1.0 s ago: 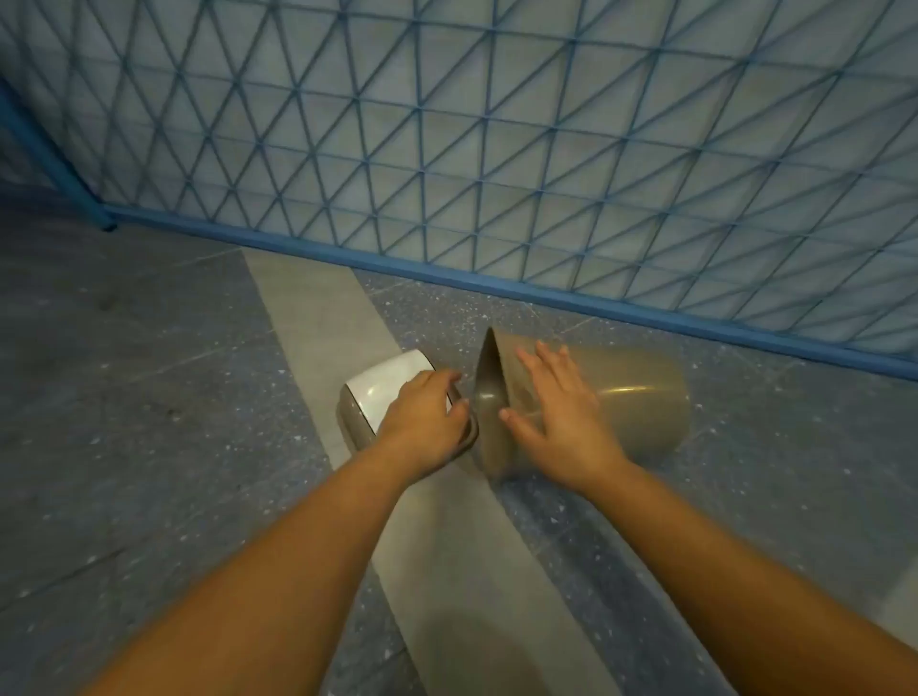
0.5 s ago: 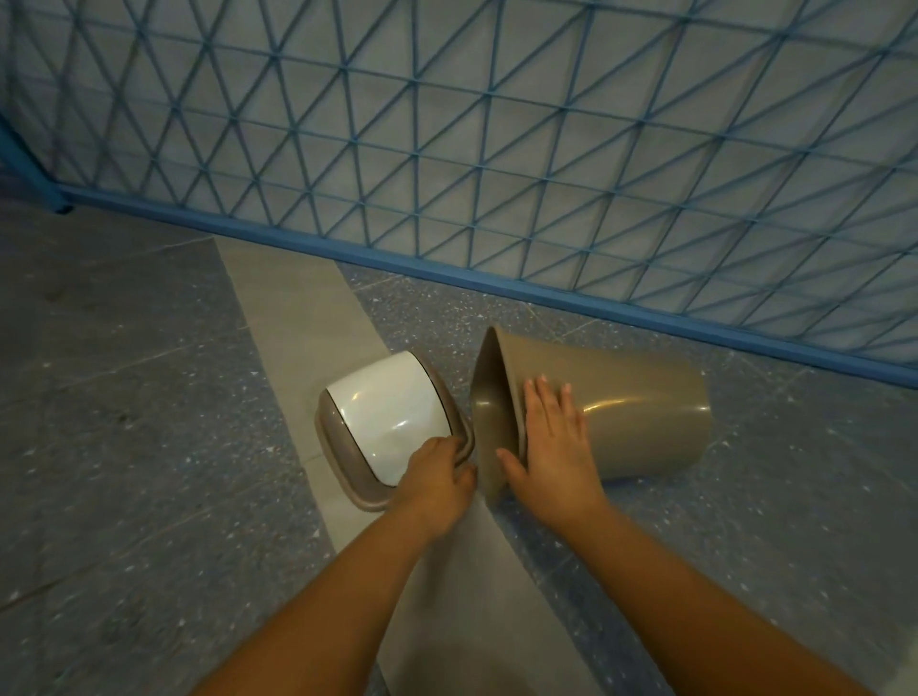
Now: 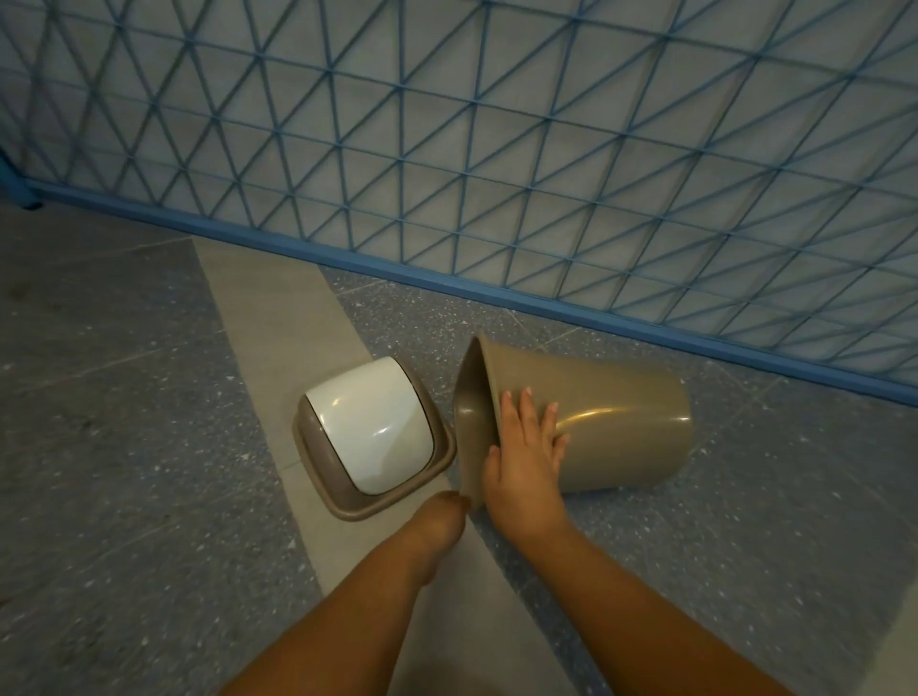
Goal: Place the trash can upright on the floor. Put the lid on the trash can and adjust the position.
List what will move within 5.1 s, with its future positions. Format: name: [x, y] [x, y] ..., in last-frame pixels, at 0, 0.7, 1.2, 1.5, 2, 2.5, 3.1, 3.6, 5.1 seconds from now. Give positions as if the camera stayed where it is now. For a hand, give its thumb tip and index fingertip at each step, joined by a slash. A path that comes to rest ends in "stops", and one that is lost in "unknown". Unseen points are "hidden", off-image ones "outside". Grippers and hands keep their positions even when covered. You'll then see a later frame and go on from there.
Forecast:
brown plastic trash can body: [577, 425] [563, 403] [625, 408] [637, 412] [643, 412] [641, 492] stops
brown lid with white swing flap: [373, 433] [373, 433] [373, 433] [373, 433] [373, 433] [373, 433] [373, 421] [387, 423] [702, 356]
left hand: [467, 498]/[470, 498] [473, 491]/[479, 487] [520, 365]/[527, 356] [533, 380]/[542, 367] [526, 375]/[535, 369] [383, 403]/[374, 385] [358, 461]/[310, 427] [338, 445]/[333, 421] [551, 328]/[551, 296]
right hand: [498, 443]/[509, 386] [553, 411]/[561, 349] [712, 415]/[685, 373] [713, 430]/[690, 395] [718, 416]/[698, 381] [517, 411]/[511, 334] [451, 524]/[445, 464] [438, 492]/[457, 419] [710, 410]/[748, 352]

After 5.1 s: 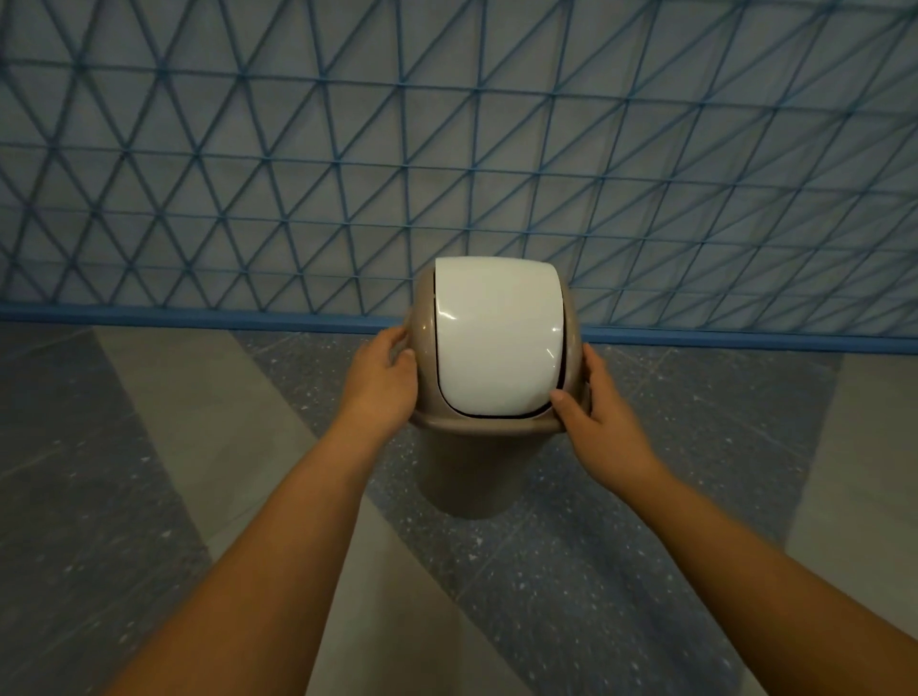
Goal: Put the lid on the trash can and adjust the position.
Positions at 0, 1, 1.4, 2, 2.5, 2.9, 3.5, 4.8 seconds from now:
brown plastic trash can body: [480, 462] [480, 462] [480, 462] [480, 462] [480, 462] [489, 461] [539, 365] [542, 340]
brown lid with white swing flap: [496, 344] [492, 352] [494, 355] [493, 353] [494, 349] [510, 336] [561, 261] [569, 240]
left hand: [406, 346]/[408, 319] [403, 373]/[411, 386] [412, 322]/[415, 338] [416, 321]/[414, 342] [417, 429]/[382, 374] [458, 429]/[423, 354] [514, 321]/[484, 273] [486, 288]/[488, 293]
right hand: [550, 388]/[573, 333] [579, 383]/[564, 395] [550, 330]/[545, 348] [568, 340]/[562, 352] [585, 440]/[604, 405] [571, 442]/[582, 395] [606, 331]/[618, 305] [609, 300]/[603, 306]

